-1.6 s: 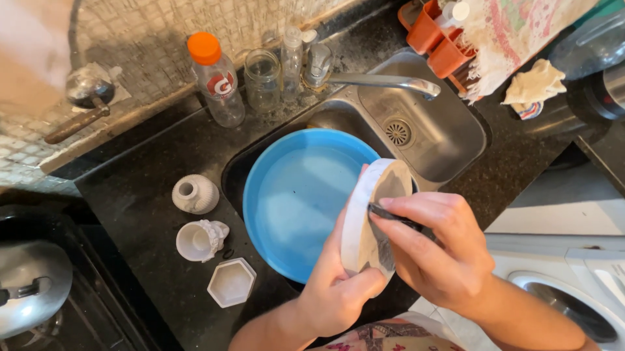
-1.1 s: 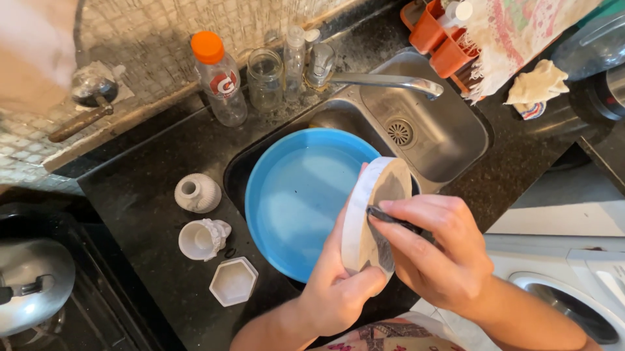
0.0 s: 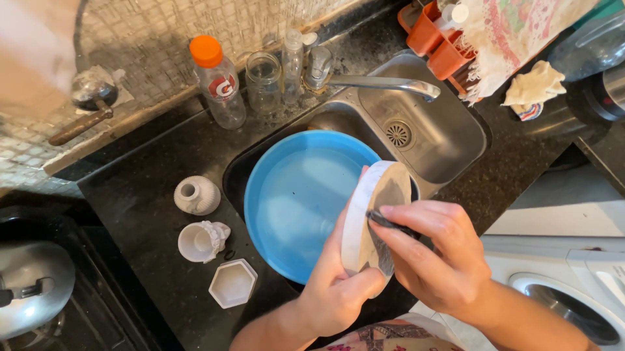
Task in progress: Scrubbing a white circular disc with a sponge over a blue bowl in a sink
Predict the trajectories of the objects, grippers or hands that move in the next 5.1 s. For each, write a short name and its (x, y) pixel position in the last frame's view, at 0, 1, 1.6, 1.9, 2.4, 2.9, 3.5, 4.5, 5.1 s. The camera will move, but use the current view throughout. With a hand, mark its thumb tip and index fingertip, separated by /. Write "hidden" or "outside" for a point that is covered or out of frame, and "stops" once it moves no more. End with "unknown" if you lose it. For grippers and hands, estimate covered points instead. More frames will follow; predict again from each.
white marbled disc: (376, 222) (402, 238) (405, 237) (401, 235) (387, 227) (380, 228) (374, 236) (378, 242) (383, 245)
small dark sanding sponge: (392, 223) (499, 199) (508, 194) (502, 191) (466, 179) (412, 204) (390, 208) (384, 208) (421, 211)
left hand: (376, 272)/(369, 176) (357, 259)/(393, 198) (345, 246)/(384, 192) (336, 224)/(374, 187) (350, 249)/(379, 190) (371, 266)/(386, 197) (373, 284)/(370, 180) (378, 292)/(379, 186) (379, 296)/(387, 187)
right hand: (388, 239)/(378, 224) (518, 202)/(510, 204) (533, 195)/(519, 197) (529, 194)/(507, 188) (474, 195)/(458, 172) (405, 229)/(410, 218) (389, 226)/(368, 208) (392, 241)/(375, 208) (412, 225)/(393, 208)

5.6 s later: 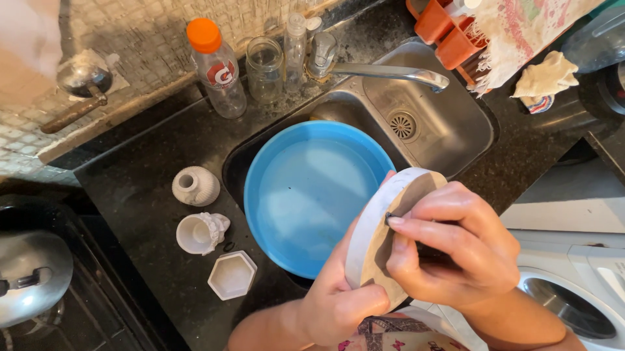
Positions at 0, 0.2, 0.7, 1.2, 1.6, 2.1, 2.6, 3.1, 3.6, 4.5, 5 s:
small dark sanding sponge: (415, 240) (414, 245) (416, 246) (419, 252) (421, 252) (419, 255) (424, 251) (420, 253) (420, 257) (419, 254) (414, 251)

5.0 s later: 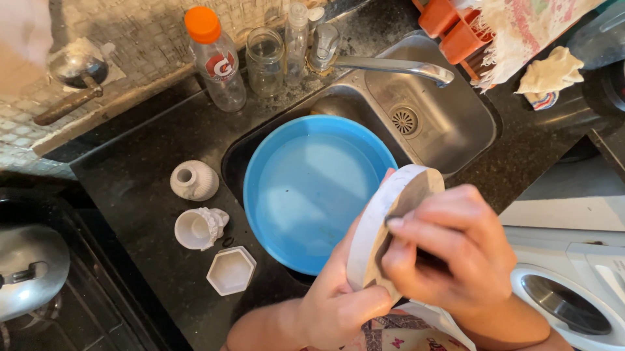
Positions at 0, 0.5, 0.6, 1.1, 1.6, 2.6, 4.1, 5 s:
white marbled disc: (383, 234) (382, 230) (392, 236) (401, 242) (315, 190) (327, 203) (376, 180) (364, 194)
small dark sanding sponge: (424, 253) (423, 261) (456, 256) (572, 236) (449, 241) (461, 225) (447, 218) (470, 188)
left hand: (385, 288)/(392, 178) (389, 288)/(389, 177) (385, 294)/(394, 181) (362, 296)/(401, 180) (316, 227)/(299, 164) (330, 201)/(326, 170) (348, 207)/(376, 156) (334, 230)/(357, 164)
right hand: (400, 227)/(396, 223) (403, 232)/(394, 235) (419, 221)/(415, 226) (593, 243)/(587, 238) (436, 237)/(444, 227) (341, 188)/(317, 162) (429, 216)/(440, 211) (481, 173)/(453, 156)

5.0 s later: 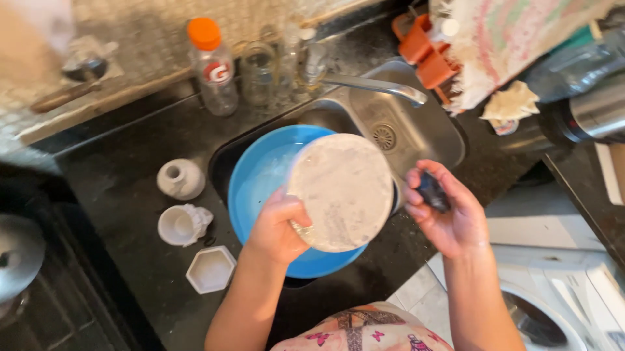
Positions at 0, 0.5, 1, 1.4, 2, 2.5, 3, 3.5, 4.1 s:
white marbled disc: (340, 192) (342, 201) (332, 192) (329, 191) (328, 191) (327, 219) (325, 224) (320, 209) (324, 217)
small dark sanding sponge: (432, 191) (411, 200) (406, 188) (419, 192) (395, 172) (337, 196) (339, 213) (372, 164) (340, 187)
left hand: (311, 223)/(335, 165) (317, 238)/(343, 167) (313, 231)/(334, 155) (314, 228)/(332, 154) (317, 228)/(329, 157) (334, 258)/(331, 166) (332, 263)/(324, 166) (322, 252)/(319, 162) (334, 255)/(331, 158)
right hand: (442, 180)/(419, 164) (406, 218)/(411, 165) (399, 183)/(419, 188) (412, 167)/(427, 192) (375, 182)/(388, 177) (342, 213)/(340, 189) (342, 231)/(341, 206) (370, 175)/(405, 122) (340, 183)/(345, 168)

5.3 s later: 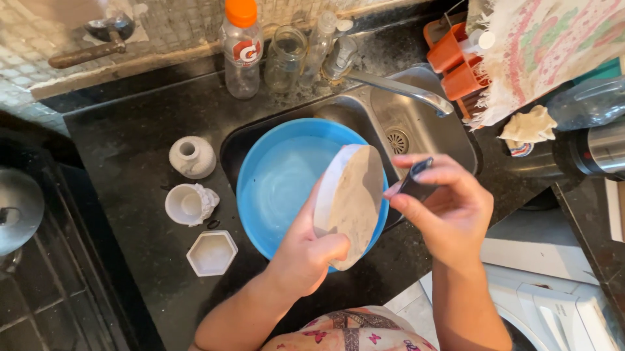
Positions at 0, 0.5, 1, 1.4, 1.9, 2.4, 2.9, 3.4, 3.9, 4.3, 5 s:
white marbled disc: (349, 206) (353, 210) (351, 212) (356, 213) (367, 221) (364, 219) (365, 218) (365, 220) (365, 218) (364, 217) (365, 223)
small dark sanding sponge: (415, 180) (381, 188) (376, 194) (379, 196) (391, 198) (390, 199) (387, 208) (390, 200) (387, 208) (388, 209) (390, 203)
left hand: (344, 248)/(352, 164) (355, 252)/(357, 155) (354, 257)/(358, 158) (355, 259)/(364, 157) (367, 263)/(376, 167) (365, 263)/(371, 165) (363, 264)/(371, 163) (364, 265)/(372, 167) (362, 266)/(372, 164) (362, 262)/(372, 167) (361, 265)/(380, 170)
right hand: (393, 199)/(417, 181) (374, 200)/(367, 191) (366, 206)/(363, 197) (369, 205)/(367, 200) (382, 206)/(379, 203) (383, 203)/(380, 202) (380, 217)/(376, 210) (385, 207)/(378, 203) (379, 219)/(376, 210) (382, 217)/(376, 212) (385, 211)/(377, 206)

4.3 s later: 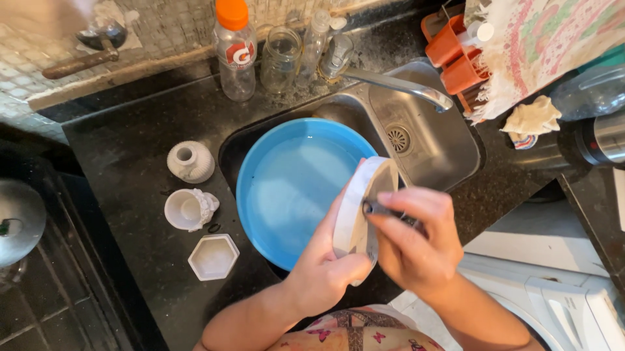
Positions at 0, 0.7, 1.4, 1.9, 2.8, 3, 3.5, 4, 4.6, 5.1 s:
small dark sanding sponge: (385, 211) (386, 204) (389, 207) (388, 211) (388, 206) (387, 203) (387, 204) (386, 204) (383, 206) (404, 194)
left hand: (361, 265)/(369, 168) (359, 268)/(377, 170) (362, 268)/(377, 178) (360, 270)/(375, 173) (360, 272)/(380, 174) (362, 267)/(379, 168) (362, 269)/(380, 173) (359, 273)/(378, 179) (359, 271)/(381, 176) (351, 265)/(371, 185)
right hand: (379, 219)/(373, 214) (382, 213)/(374, 208) (382, 217)/(376, 209) (380, 223)/(377, 213) (376, 218)/(375, 206) (381, 213)/(375, 204) (378, 217)/(374, 205) (378, 220)/(379, 209) (374, 219)/(374, 207) (414, 210)/(406, 209)

